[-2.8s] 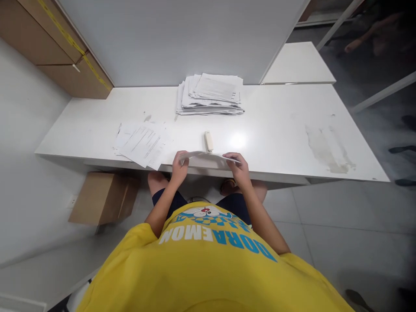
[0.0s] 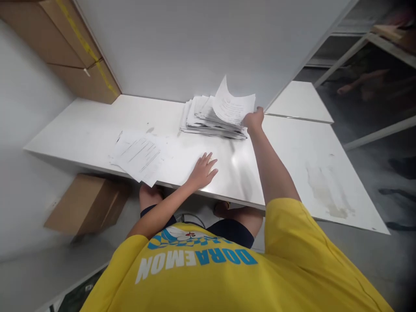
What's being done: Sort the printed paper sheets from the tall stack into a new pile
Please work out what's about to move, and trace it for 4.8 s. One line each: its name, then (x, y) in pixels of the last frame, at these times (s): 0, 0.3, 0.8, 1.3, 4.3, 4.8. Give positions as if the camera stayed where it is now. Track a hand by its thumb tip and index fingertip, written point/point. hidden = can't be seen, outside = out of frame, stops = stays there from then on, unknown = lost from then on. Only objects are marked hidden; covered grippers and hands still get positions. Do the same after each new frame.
printed paper set with round logo: (233, 104) (226, 114) stops
printed paper set with text lines: (141, 159) (141, 159) (141, 159) (141, 159) (189, 198) (181, 193)
left hand: (218, 171)/(218, 163) (217, 172)/(218, 165) (183, 177)/(192, 175) (152, 190)/(157, 177) (171, 212)/(177, 199) unknown
right hand: (245, 115)/(252, 105) (244, 135)/(256, 129) (242, 171)/(248, 163) (241, 170)/(247, 162) (196, 197)/(191, 187) (195, 189)/(198, 173)

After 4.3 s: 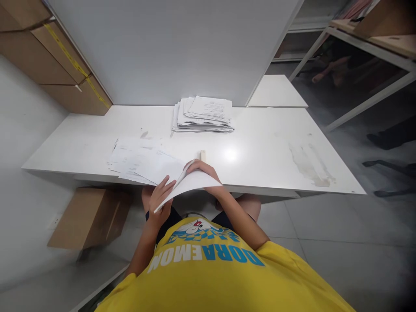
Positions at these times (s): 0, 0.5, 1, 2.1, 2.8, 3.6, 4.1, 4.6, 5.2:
printed paper set with text lines: (187, 185) (180, 183) (171, 183) (203, 187) (200, 180) (204, 180) (215, 178) (211, 198) (206, 189)
right hand: (192, 180)/(187, 174) (191, 175)/(192, 162) (188, 185)/(187, 167) (225, 183)/(220, 173) (222, 187)/(218, 179) (227, 183)/(223, 182) (238, 181)/(237, 175) unknown

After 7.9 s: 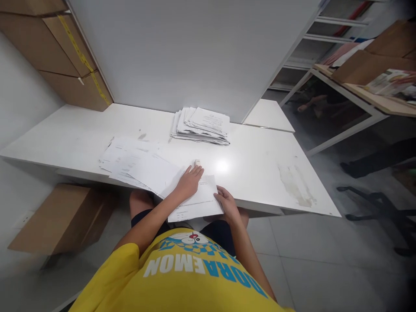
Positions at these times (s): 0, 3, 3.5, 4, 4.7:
printed paper set with text lines: (196, 199) (214, 122) stops
left hand: (196, 179)/(204, 171) (205, 280)/(205, 259) (233, 279)/(224, 264) (246, 268)/(222, 247) (170, 195)/(171, 184)

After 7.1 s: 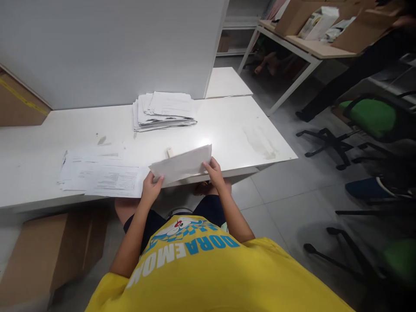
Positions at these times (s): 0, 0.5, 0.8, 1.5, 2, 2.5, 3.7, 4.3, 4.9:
mostly blank white paper set: (182, 165) (187, 170) (186, 162) (188, 183) (189, 173) (187, 175) (187, 173) (185, 173) (184, 177)
small cream stapler: (171, 153) (171, 153) (171, 153) (171, 153) (171, 153) (171, 153) (171, 159) (170, 159) (174, 164)
left hand: (163, 177)/(162, 172) (167, 176)/(169, 171) (166, 175)/(162, 167) (166, 185)/(158, 176) (164, 182)/(161, 175) (167, 182)/(166, 172) (178, 178)/(181, 166) (179, 179)/(181, 167) (157, 200)/(161, 184)
right hand: (204, 163)/(203, 162) (204, 170)/(203, 167) (201, 168)/(199, 165) (207, 181)/(206, 175) (208, 174)/(209, 169) (206, 173)/(206, 168) (204, 175)/(203, 172) (204, 176)/(203, 173) (201, 178)/(200, 175)

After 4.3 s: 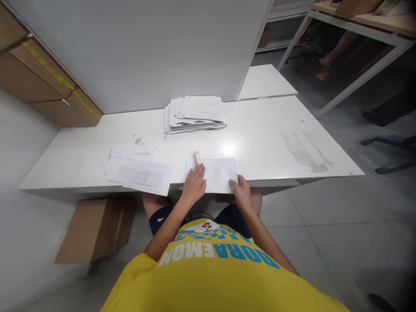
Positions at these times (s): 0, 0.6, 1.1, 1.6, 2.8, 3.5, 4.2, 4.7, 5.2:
mostly blank white paper set: (212, 175) (210, 179) (207, 119) (206, 114) stops
densely printed paper form set: (147, 176) (147, 176) (147, 176) (153, 183) (175, 195) (170, 201) (184, 203) (221, 174) (221, 171)
left hand: (205, 180)/(207, 168) (183, 197)/(188, 183) (149, 194)/(152, 192) (159, 190)/(159, 190) (160, 197)/(160, 193) (149, 204)/(154, 194) (186, 213)/(181, 204) (199, 179)/(191, 172) (202, 184)/(200, 180)
right hand: (232, 180)/(231, 177) (229, 182)/(228, 178) (228, 120)/(225, 119) (216, 116)/(224, 109) (195, 202)/(193, 196) (194, 205)/(190, 199) (197, 205)/(196, 195) (238, 176)/(239, 171) (238, 183)/(237, 179)

